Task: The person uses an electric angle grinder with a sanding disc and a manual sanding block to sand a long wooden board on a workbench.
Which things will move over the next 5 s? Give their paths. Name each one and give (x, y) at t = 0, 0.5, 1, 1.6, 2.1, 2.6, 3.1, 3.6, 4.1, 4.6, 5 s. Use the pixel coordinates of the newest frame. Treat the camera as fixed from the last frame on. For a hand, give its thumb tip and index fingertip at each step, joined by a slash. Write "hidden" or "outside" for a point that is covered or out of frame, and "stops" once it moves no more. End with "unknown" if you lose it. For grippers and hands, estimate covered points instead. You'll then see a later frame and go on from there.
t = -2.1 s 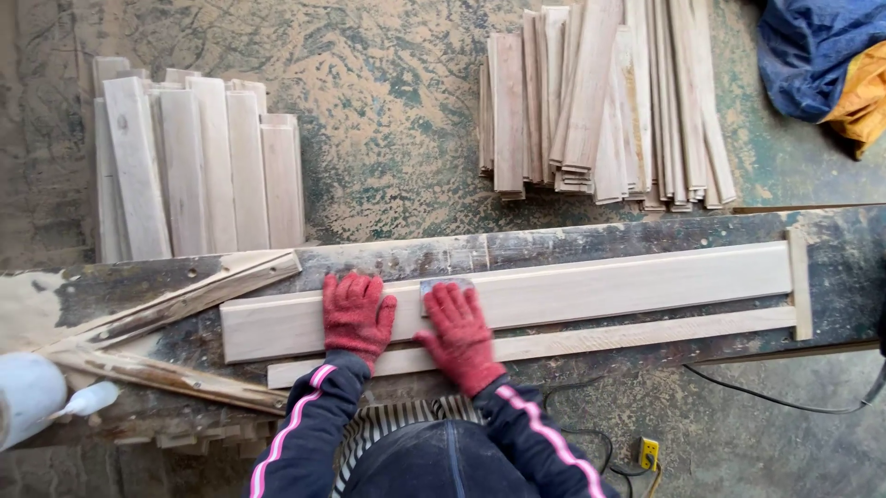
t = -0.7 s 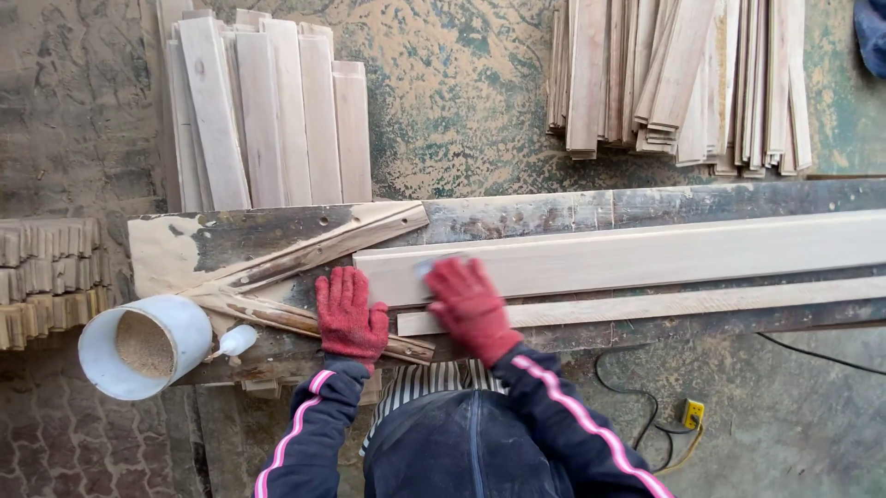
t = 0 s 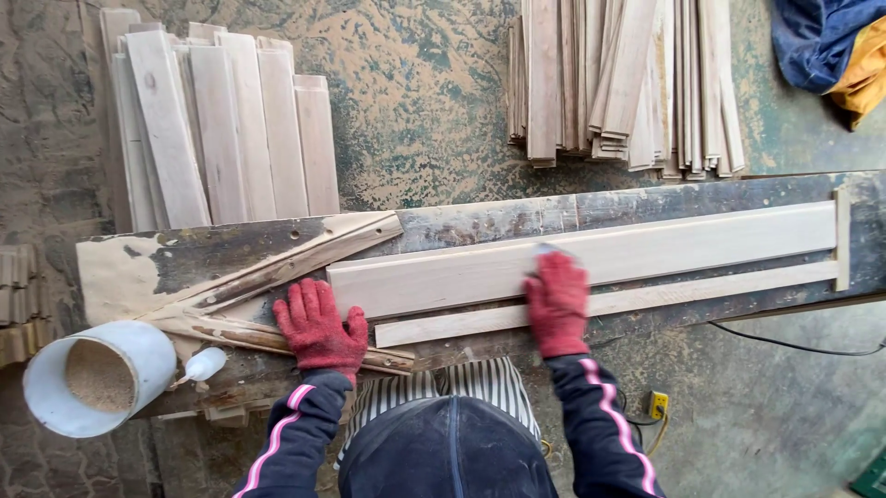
small gray sanding block: (554, 260) (505, 267) (502, 248) (523, 278) (519, 250) (528, 250) (615, 256) (662, 241) (508, 242) (600, 255) (836, 222)
left hand: (357, 312)/(325, 280) (362, 309)/(325, 280) (374, 304)/(317, 279) (388, 300)/(322, 279) (391, 301)/(324, 280) (392, 297)/(323, 277) (386, 297)/(323, 276) (375, 287)/(319, 270) (361, 283)/(325, 266) unknown
right hand: (525, 278)/(538, 255) (482, 294)/(489, 264) (486, 269)/(490, 245) (508, 293)/(515, 286) (507, 251)/(513, 263) (517, 253)/(519, 264) (597, 250)/(601, 260) (643, 236)/(642, 248) (481, 282)/(493, 238) (580, 291)/(601, 242) (789, 231)/(813, 213)

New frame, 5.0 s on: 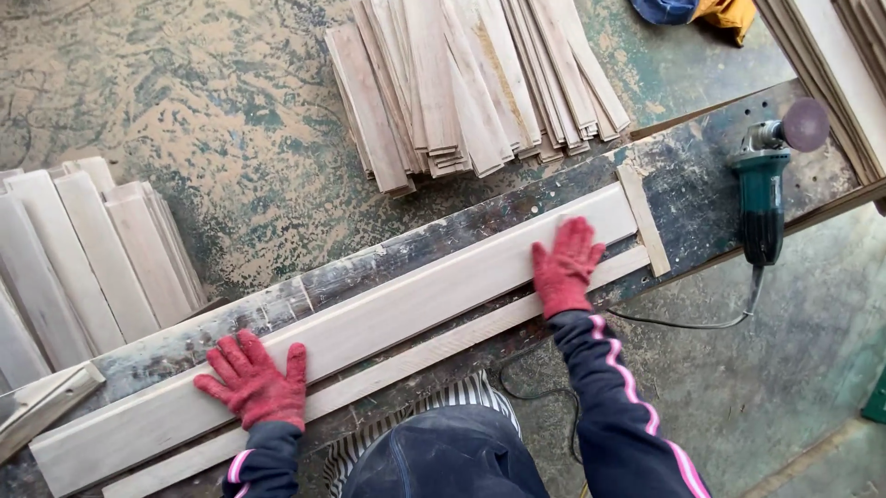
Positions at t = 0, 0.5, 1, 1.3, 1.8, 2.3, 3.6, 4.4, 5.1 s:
small gray sanding block: (573, 230) (551, 227) (464, 306) (446, 309) (438, 301) (457, 300) (359, 332) (171, 419) (70, 464)
left hand: (300, 353)/(240, 334) (306, 353)/(251, 336) (305, 351)/(247, 334) (298, 356)/(244, 344) (289, 359)/(243, 346) (293, 358)/(245, 346) (286, 362)/(242, 347) (75, 480)/(64, 467) (79, 443)/(82, 448)
right hand: (523, 254)/(556, 222) (526, 257)/(539, 221) (453, 345)/(446, 302) (450, 362)/(432, 318) (454, 346)/(424, 320) (470, 338)/(444, 313) (365, 384)/(346, 339) (170, 481)/(152, 423) outside/(57, 460)

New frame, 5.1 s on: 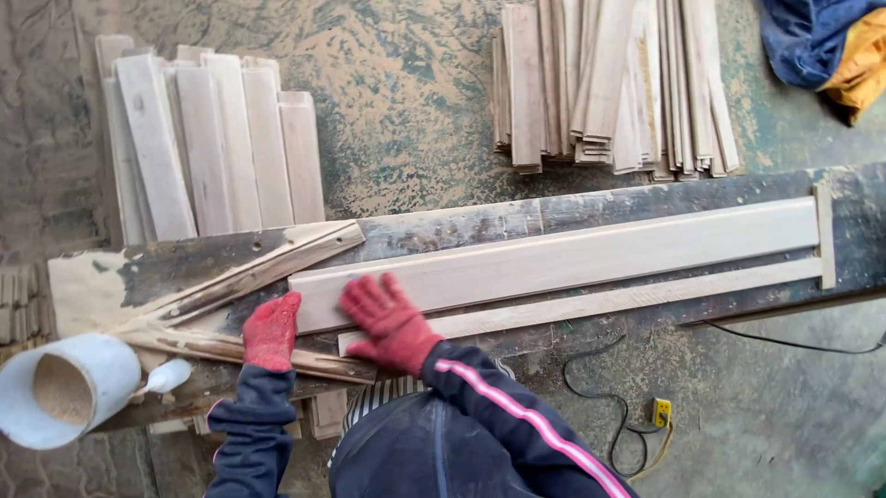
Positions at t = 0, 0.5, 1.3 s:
small gray sanding block: (360, 296) (609, 264) (279, 303)
long wide pale wooden board: (558, 264) (583, 261) (569, 315)
left hand: (304, 293)/(289, 302) (298, 280)/(309, 291) (206, 304)/(272, 258)
right hand: (357, 345)/(354, 289) (566, 284)/(597, 253) (250, 405)/(250, 325)

